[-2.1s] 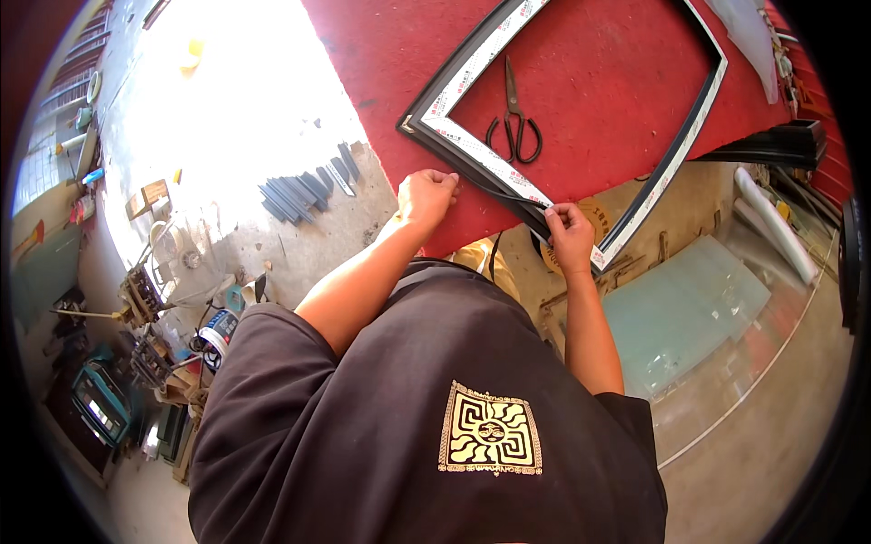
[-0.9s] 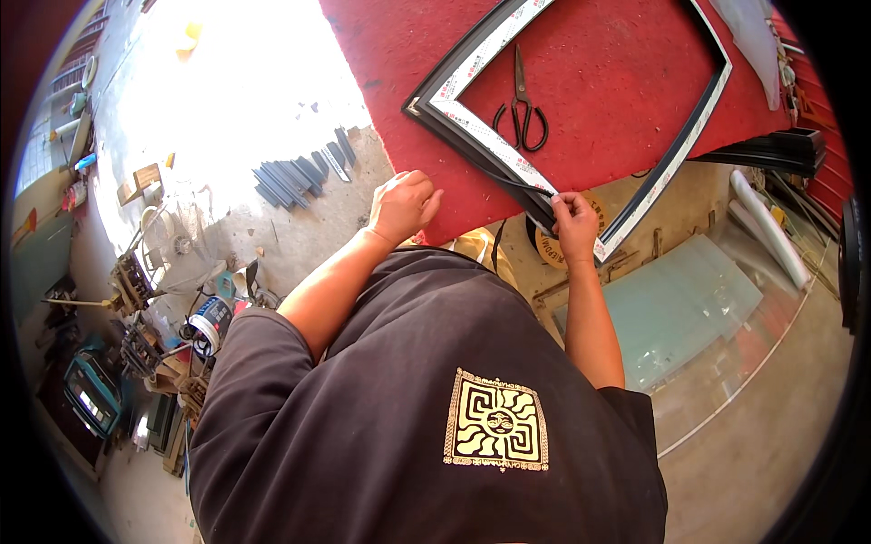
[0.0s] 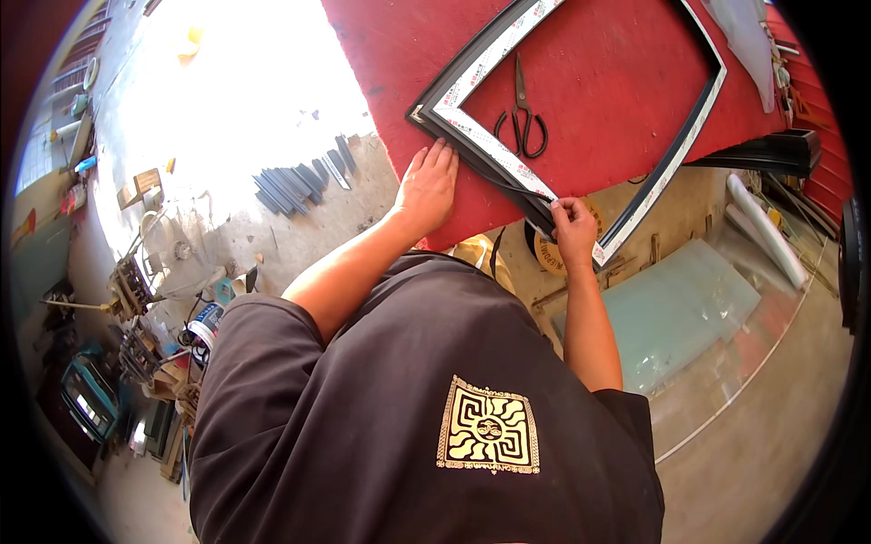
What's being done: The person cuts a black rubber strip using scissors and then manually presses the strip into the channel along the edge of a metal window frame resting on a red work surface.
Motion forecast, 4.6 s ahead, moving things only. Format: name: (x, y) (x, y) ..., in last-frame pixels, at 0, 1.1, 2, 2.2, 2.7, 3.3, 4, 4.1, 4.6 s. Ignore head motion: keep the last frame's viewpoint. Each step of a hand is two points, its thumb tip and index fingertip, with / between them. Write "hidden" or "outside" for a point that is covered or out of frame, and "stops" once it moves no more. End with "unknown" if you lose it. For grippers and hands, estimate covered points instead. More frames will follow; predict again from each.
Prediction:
long black rubber strip: (512, 188) (511, 189) (501, 190) (500, 190) (500, 188) (499, 187) (491, 180) (488, 179) (480, 171)
left hand: (450, 179)/(455, 146) (455, 191)/(466, 156) (464, 196)/(484, 167) (465, 195)/(483, 166) (473, 202)/(490, 174) (475, 203)/(495, 178) (466, 195)/(479, 164) (454, 187)/(466, 158) (413, 101)/(414, 89)
right hand: (554, 199)/(555, 204) (548, 209)/(552, 211) (520, 218)/(513, 201) (520, 216)/(513, 199) (514, 221)/(509, 196) (500, 221)/(510, 193) (491, 216)/(505, 186) stops

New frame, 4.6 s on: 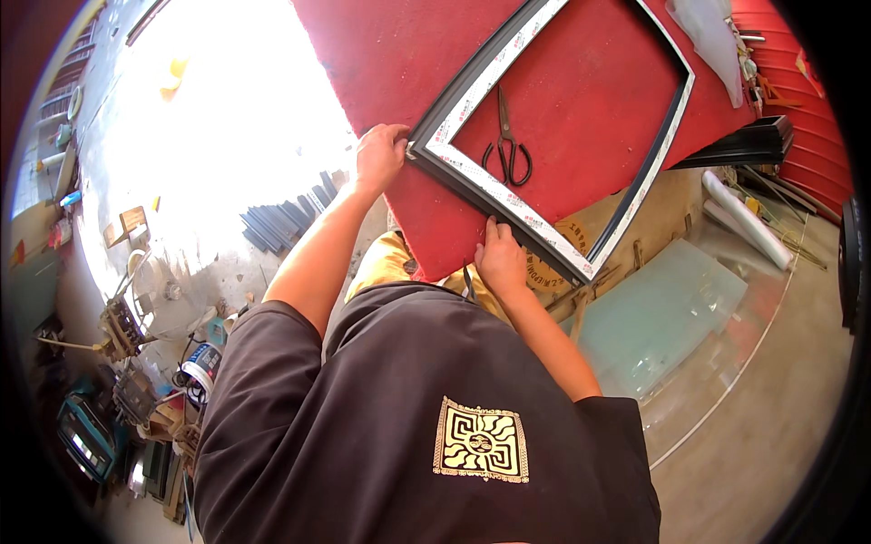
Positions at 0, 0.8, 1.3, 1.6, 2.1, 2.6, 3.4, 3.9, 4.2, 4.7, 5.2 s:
left hand: (403, 137)/(403, 125) (407, 137)/(407, 129) (411, 136)/(412, 122) (408, 138)/(412, 120) (403, 138)/(414, 120) (402, 150)/(409, 133) (402, 155)/(406, 133) (403, 158)/(410, 129) (403, 159)/(408, 131) (403, 152)/(401, 136) (394, 167)/(392, 157)

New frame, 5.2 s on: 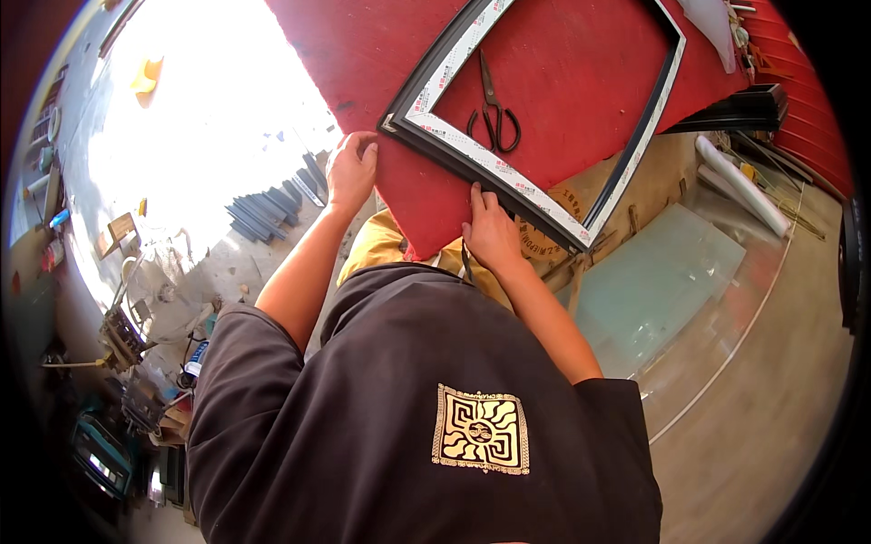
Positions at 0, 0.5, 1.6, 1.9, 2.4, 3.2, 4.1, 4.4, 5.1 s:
metal window frame with white tape: (546, 91) (546, 94) (508, 58) (513, 58) (513, 63) (506, 48) (509, 62) stops
long black rubber strip: (457, 174) (456, 179) (456, 179) (456, 179) (452, 180) (463, 220) (458, 224) (462, 224) (470, 229)
left hand: (376, 143)/(374, 133) (526, 284)/(541, 281) (387, 195)/(397, 184) (417, 177)/(408, 168) (438, 166)/(425, 169) (483, 241)/(487, 242) (468, 233)/(477, 233) (441, 201)/(451, 206) (408, 156)/(402, 157)
right hand: (467, 223)/(479, 182) (519, 222)/(530, 192) (459, 192)/(480, 173) (460, 185)/(482, 169) (464, 181)/(480, 165) (441, 160)/(453, 149) (492, 256)/(488, 245) (498, 257)/(500, 252) (504, 259)/(509, 255)

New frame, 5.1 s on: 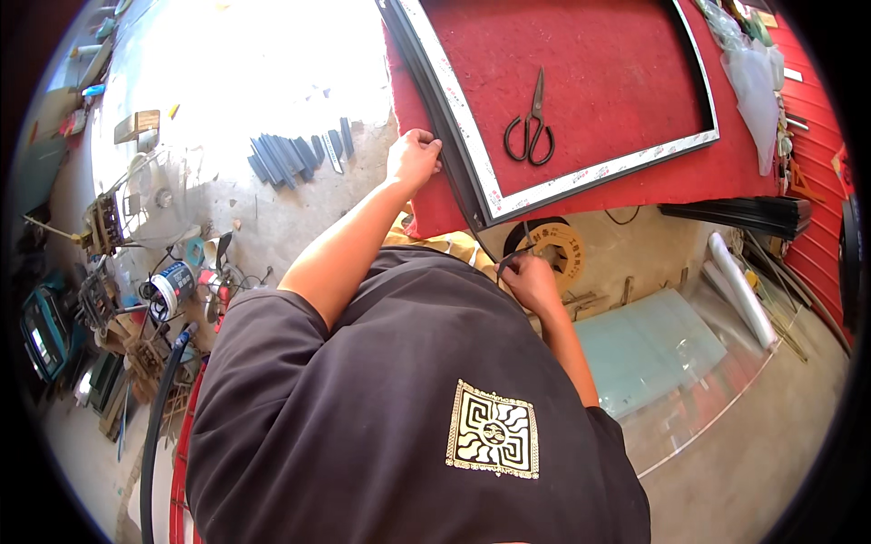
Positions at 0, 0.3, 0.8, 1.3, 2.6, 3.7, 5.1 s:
long black rubber strip: (474, 231) (476, 227) (469, 220) (454, 209) (452, 205) (454, 213) (457, 213)
left hand: (440, 138)/(434, 139) (443, 138)/(438, 147) (441, 139)/(437, 149) (435, 128)/(431, 139) (430, 99)/(428, 117) (448, 158)/(444, 172) (442, 141)/(441, 159)
right hand: (499, 266)/(504, 265) (504, 261)/(507, 264) (507, 234)/(523, 218) (492, 216)/(512, 187) stops

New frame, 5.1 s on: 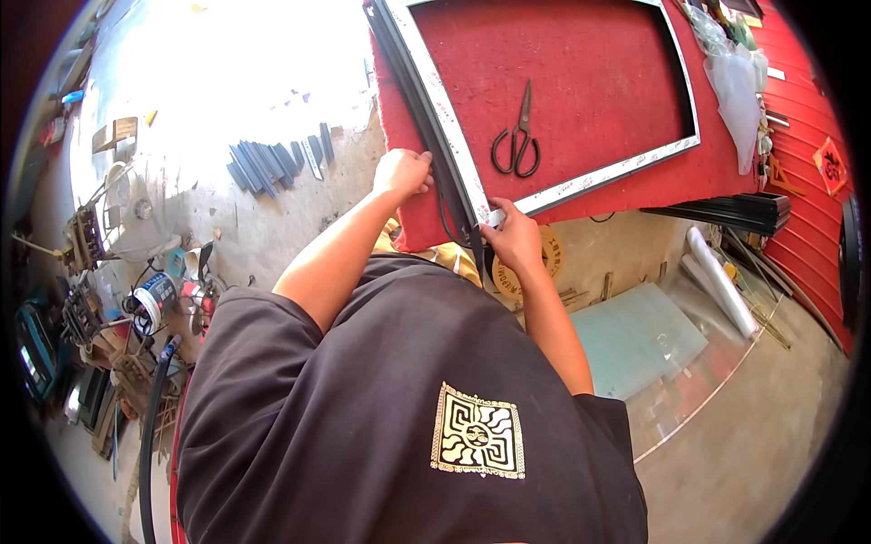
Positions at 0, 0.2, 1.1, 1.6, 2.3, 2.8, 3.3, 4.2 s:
metal window frame with white tape: (540, 98) (539, 96) (540, 94) (542, 92) (544, 86) (547, 81) (544, 88) (545, 95)
left hand: (429, 153)/(428, 170) (427, 148)/(427, 167) (437, 171)/(431, 183) (426, 157)/(424, 172) (432, 176)/(428, 187) (426, 165)/(421, 174) (432, 177)/(428, 187) (439, 195)/(432, 202)

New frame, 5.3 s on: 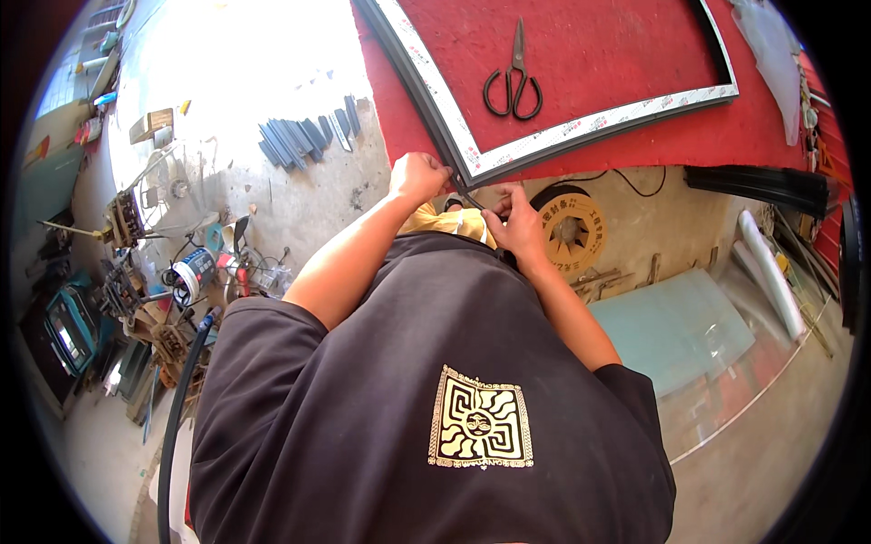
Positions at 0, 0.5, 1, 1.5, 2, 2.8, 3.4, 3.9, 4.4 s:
metal window frame with white tape: (555, 49) (555, 49) (555, 49) (555, 49) (555, 49) (558, 30) (553, 27) (552, 26) (568, 37)
long black rubber strip: (468, 199) (465, 205) (463, 203) (461, 196) (450, 196) (456, 185) (471, 195) (456, 194) (426, 200)
left hand: (448, 167)/(441, 176) (452, 177)/(445, 185) (450, 182)/(441, 187) (451, 182)/(438, 188) (444, 181)/(436, 188) (444, 182)/(434, 188) (461, 194)/(447, 199) (438, 184)/(432, 189) (404, 185)/(401, 186)
right hand: (484, 210)/(498, 181) (475, 216)/(479, 208) (474, 214)/(480, 207) (471, 210)/(476, 201) (459, 206)/(463, 196) (543, 152)/(559, 124) (558, 152)/(570, 111) (593, 131)/(603, 93) (577, 150)/(592, 116)

